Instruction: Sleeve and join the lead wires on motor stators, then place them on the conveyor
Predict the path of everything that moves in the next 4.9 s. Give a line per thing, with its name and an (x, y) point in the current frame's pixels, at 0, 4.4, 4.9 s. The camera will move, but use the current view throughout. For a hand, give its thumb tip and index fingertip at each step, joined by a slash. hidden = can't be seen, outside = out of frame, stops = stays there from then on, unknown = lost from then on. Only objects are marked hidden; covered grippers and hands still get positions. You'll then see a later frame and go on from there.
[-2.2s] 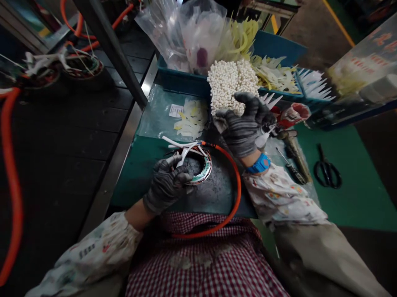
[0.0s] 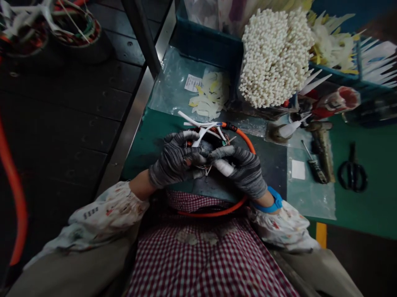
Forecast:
motor stator with orange cable: (203, 153) (200, 146) (200, 145)
black-handled screwdriver: (315, 167) (346, 150) (331, 155)
white tie string: (207, 168) (195, 174) (188, 170)
right hand: (212, 161)/(211, 158) (348, 164)/(335, 148) (290, 136)/(293, 129)

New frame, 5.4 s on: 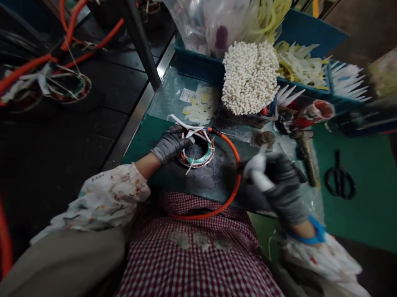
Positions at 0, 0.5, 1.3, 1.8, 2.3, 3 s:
motor stator with orange cable: (196, 149) (196, 169) (208, 163) (217, 157) (215, 154) (209, 155)
small white glue bottle: (257, 163) (211, 191) (231, 182) (240, 166) (265, 163) (277, 135)
white tie string: (189, 167) (196, 203) (210, 199) (224, 193) (222, 190) (218, 178)
left hand: (200, 142)/(197, 133) (190, 174)/(194, 148) (218, 160)/(219, 138) (240, 140)/(225, 138) (241, 142)/(220, 137) (214, 167)/(223, 141)
right hand: (251, 169)/(247, 158) (205, 196)/(203, 183) (223, 180)/(226, 178) (231, 167)/(234, 159) (264, 164)/(260, 159) (254, 162)/(246, 160)

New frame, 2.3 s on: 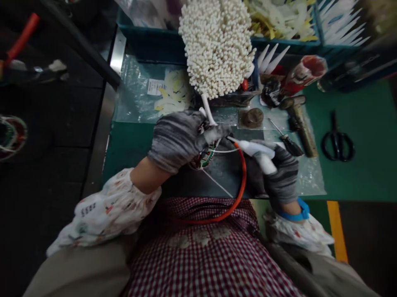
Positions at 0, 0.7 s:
small white glue bottle: (253, 148) (261, 113)
white tie string: (216, 182) (211, 170)
left hand: (223, 129)/(201, 128) (203, 162)/(205, 132)
right hand: (253, 148)/(248, 142) (241, 150)/(233, 148)

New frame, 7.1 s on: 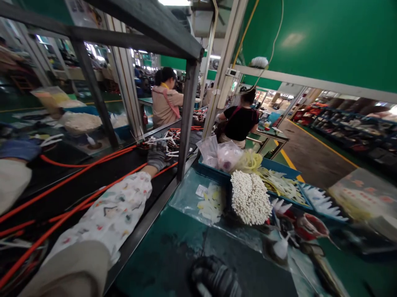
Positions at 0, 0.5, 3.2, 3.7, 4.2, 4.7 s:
motor stator with orange cable: hidden hidden (203, 258) (221, 273) (209, 256) (207, 255)

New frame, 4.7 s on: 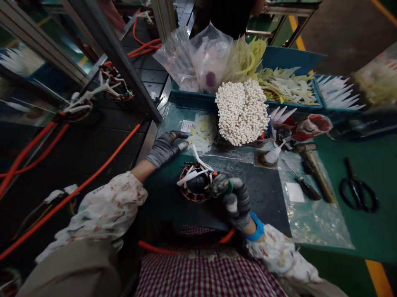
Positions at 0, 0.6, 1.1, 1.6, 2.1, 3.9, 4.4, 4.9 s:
motor stator with orange cable: (196, 181) (197, 183) (198, 182) (198, 182) (199, 180) (196, 202) stops
left hand: (186, 141)/(186, 136) (197, 140)/(195, 140) (194, 197)/(204, 191) (195, 206)/(205, 196) (185, 183)/(183, 161) unknown
right hand: (216, 197)/(210, 190) (222, 194)/(220, 185) (249, 171)/(227, 165) (212, 195)/(207, 184) (190, 195)/(185, 186) (196, 211)/(187, 207) stops

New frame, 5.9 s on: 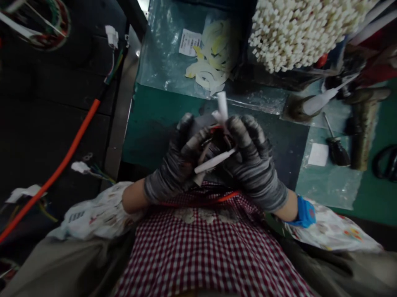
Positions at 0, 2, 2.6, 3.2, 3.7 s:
motor stator with orange cable: (212, 155) (213, 123) (208, 123) (211, 124) (212, 125)
white tie string: hidden hidden hidden (319, 79) (231, 160)
left hand: (213, 168)/(208, 125) (214, 130)/(216, 93) (195, 149)/(211, 140) (214, 147)/(214, 142) (215, 146)/(213, 140)
right hand: (219, 152)/(217, 127) (223, 133)/(211, 132) (293, 88)/(302, 76) (381, 84)/outside (249, 178)/(230, 176)

